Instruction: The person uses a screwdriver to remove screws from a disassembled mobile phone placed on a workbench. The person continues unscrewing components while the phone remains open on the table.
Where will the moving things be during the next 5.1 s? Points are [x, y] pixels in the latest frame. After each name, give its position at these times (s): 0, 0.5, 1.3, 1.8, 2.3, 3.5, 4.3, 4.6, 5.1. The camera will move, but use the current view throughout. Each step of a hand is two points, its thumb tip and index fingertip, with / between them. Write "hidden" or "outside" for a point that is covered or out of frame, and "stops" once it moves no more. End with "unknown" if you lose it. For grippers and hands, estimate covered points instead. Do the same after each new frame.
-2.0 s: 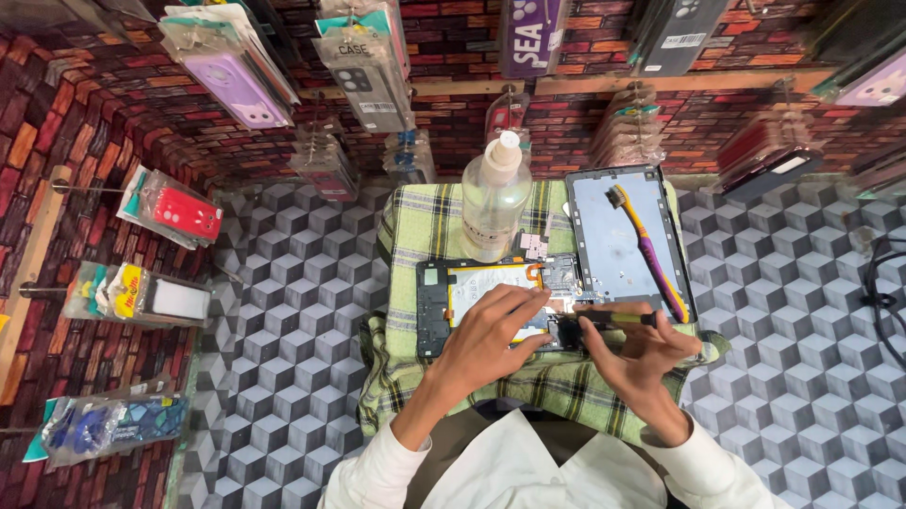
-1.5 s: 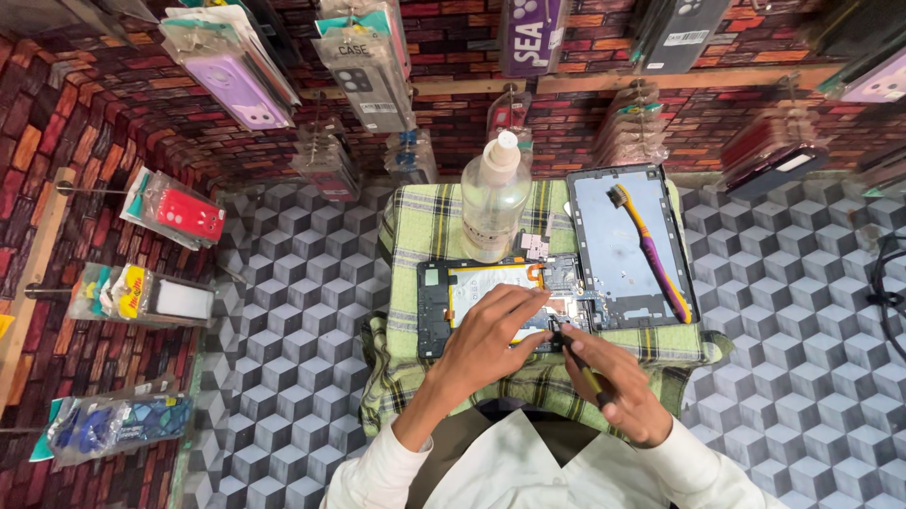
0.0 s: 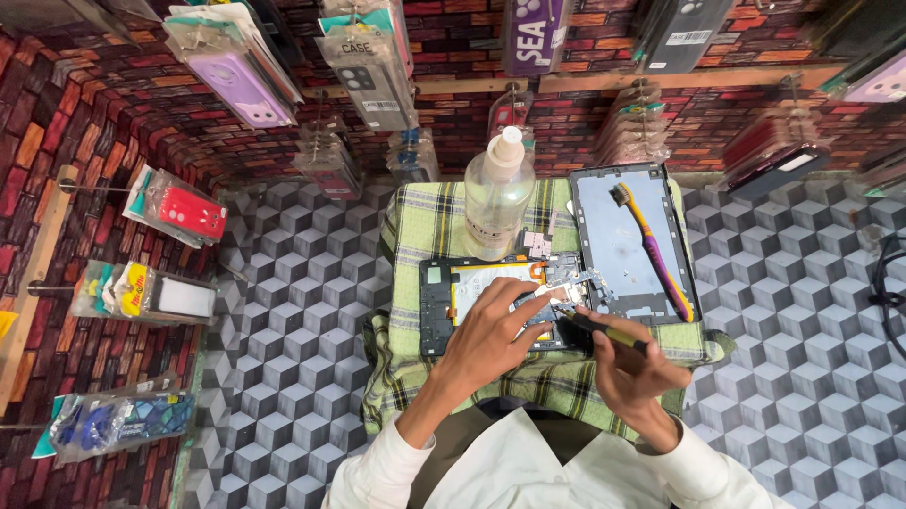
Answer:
green and black screwdriver: [613, 334] [574, 360] [592, 328] [564, 363] [591, 332] [618, 335] [621, 334] [640, 317] [639, 294]
left hand: [545, 329]/[552, 292] [541, 327]/[544, 289] [543, 327]/[544, 273] [538, 328]/[543, 270] [542, 328]/[544, 273] [549, 329]/[548, 283] [547, 328]/[539, 285] [540, 323]/[547, 284] [542, 322]/[538, 279]
right hand: [603, 332]/[644, 344] [589, 379]/[567, 330] [573, 322]/[631, 345] [578, 394]/[565, 334] [568, 325]/[628, 345] [594, 326]/[655, 349] [596, 327]/[653, 346] [616, 316]/[686, 324] [621, 295]/[693, 296]

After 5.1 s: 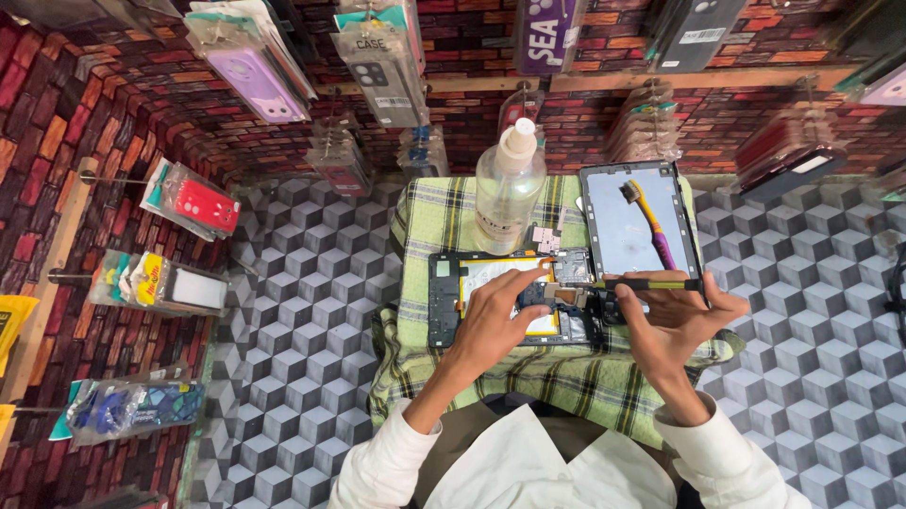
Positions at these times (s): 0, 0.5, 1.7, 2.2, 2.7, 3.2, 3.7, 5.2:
green and black screwdriver: [644, 284] [642, 294] [632, 276] [630, 273] [625, 272] [630, 271] [619, 257] [606, 243]
right hand: [626, 286]/[697, 286] [628, 296]/[700, 292] [613, 282]/[679, 265] [614, 278]/[679, 263] [607, 281]/[671, 257] [613, 278]/[679, 259] [607, 265]/[661, 230] [591, 254]/[640, 206]

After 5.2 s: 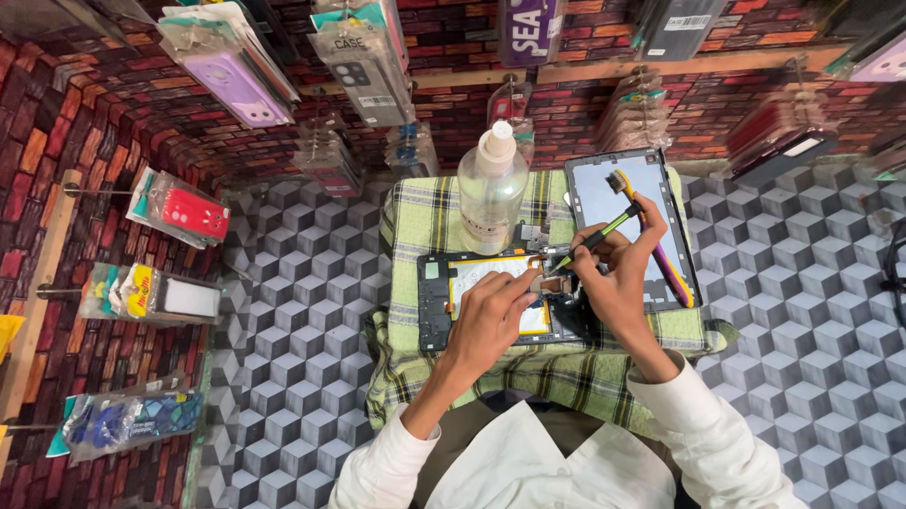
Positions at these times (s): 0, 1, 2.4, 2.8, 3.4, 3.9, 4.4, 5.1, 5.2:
green and black screwdriver: [596, 238] [596, 234] [641, 283] [662, 291] [640, 274] [628, 270] [628, 264] stops
left hand: [533, 299]/[535, 265] [532, 296]/[534, 266] [550, 313]/[537, 261] [545, 311]/[537, 263] [535, 302]/[539, 262] [545, 306]/[536, 264] [552, 319]/[548, 275] stops
right hand: [582, 250]/[630, 199] [568, 249]/[627, 194] [642, 291]/[637, 264] [710, 289]/[655, 314] [635, 281]/[619, 278] [615, 290]/[633, 229] [621, 273]/[664, 221] [619, 264]/[673, 230] [616, 267]/[671, 231]

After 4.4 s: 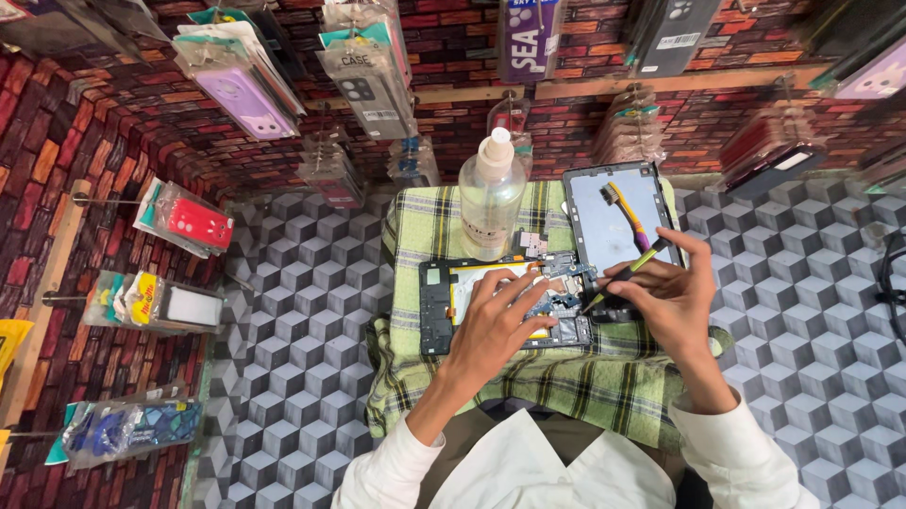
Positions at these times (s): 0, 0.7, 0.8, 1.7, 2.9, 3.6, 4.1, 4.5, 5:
green and black screwdriver: [624, 274] [628, 268] [626, 268] [613, 321] [640, 294] [638, 302] [634, 308] [638, 305] [636, 300]
right hand: [617, 283]/[658, 233] [616, 274]/[667, 241] [613, 277]/[665, 242] [599, 315]/[653, 328] [622, 299]/[681, 288] [614, 308]/[674, 299] [611, 313]/[672, 307] [616, 309]/[675, 302] [614, 308]/[675, 295]

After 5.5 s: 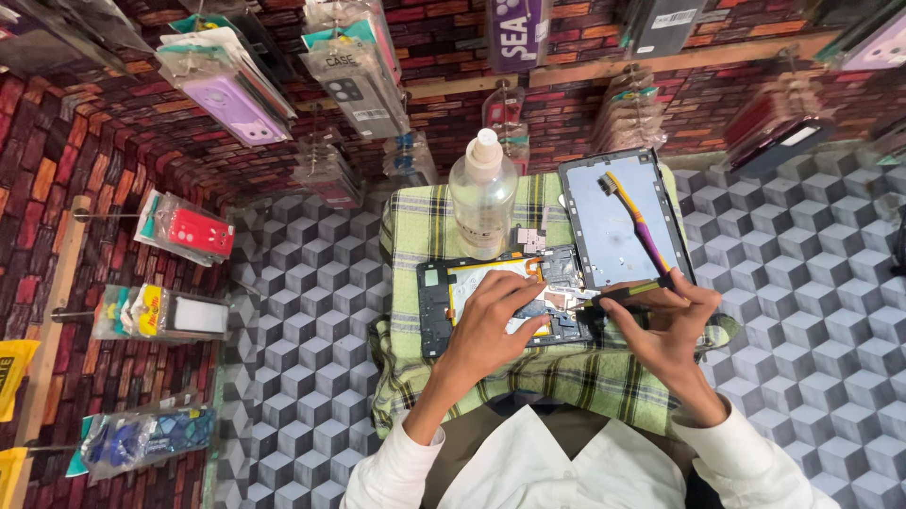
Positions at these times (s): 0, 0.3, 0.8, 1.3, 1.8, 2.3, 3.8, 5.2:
green and black screwdriver: [628, 291] [632, 293] [633, 295] [630, 295] [630, 296] [614, 334] [636, 307] [639, 315]
right hand: [609, 306]/[670, 282] [611, 306]/[672, 283] [613, 307]/[673, 289] [611, 307]/[671, 292] [610, 309]/[670, 293] [590, 331]/[672, 351] [615, 317]/[677, 305] [619, 331]/[646, 316]

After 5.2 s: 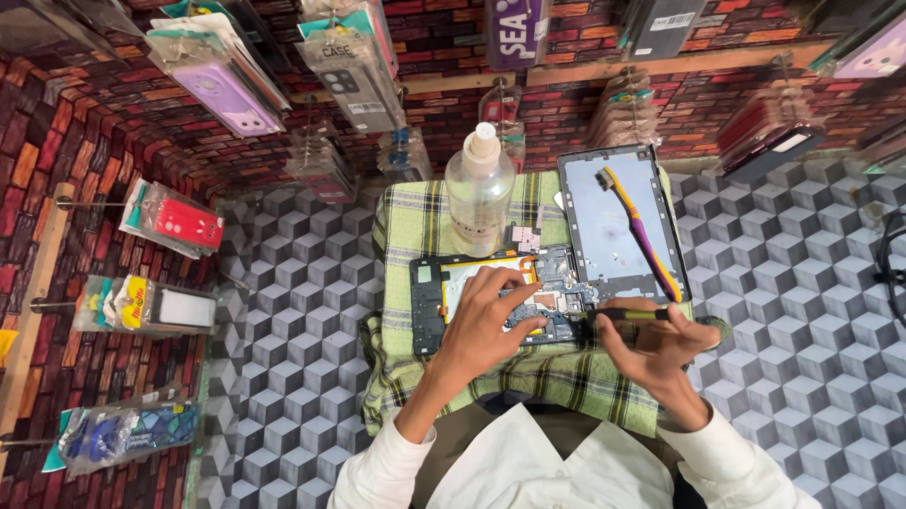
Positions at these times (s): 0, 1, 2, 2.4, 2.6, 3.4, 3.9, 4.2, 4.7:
green and black screwdriver: [628, 314] [616, 288] [621, 297] [619, 310] [617, 320] [614, 334] [616, 320] stops
right hand: [608, 330]/[636, 315] [603, 303]/[657, 266] [604, 309]/[661, 282] [601, 318]/[658, 309] [595, 319]/[655, 318] [587, 325]/[653, 344] [599, 326]/[621, 308] [592, 325]/[608, 311] [589, 318]/[655, 325]

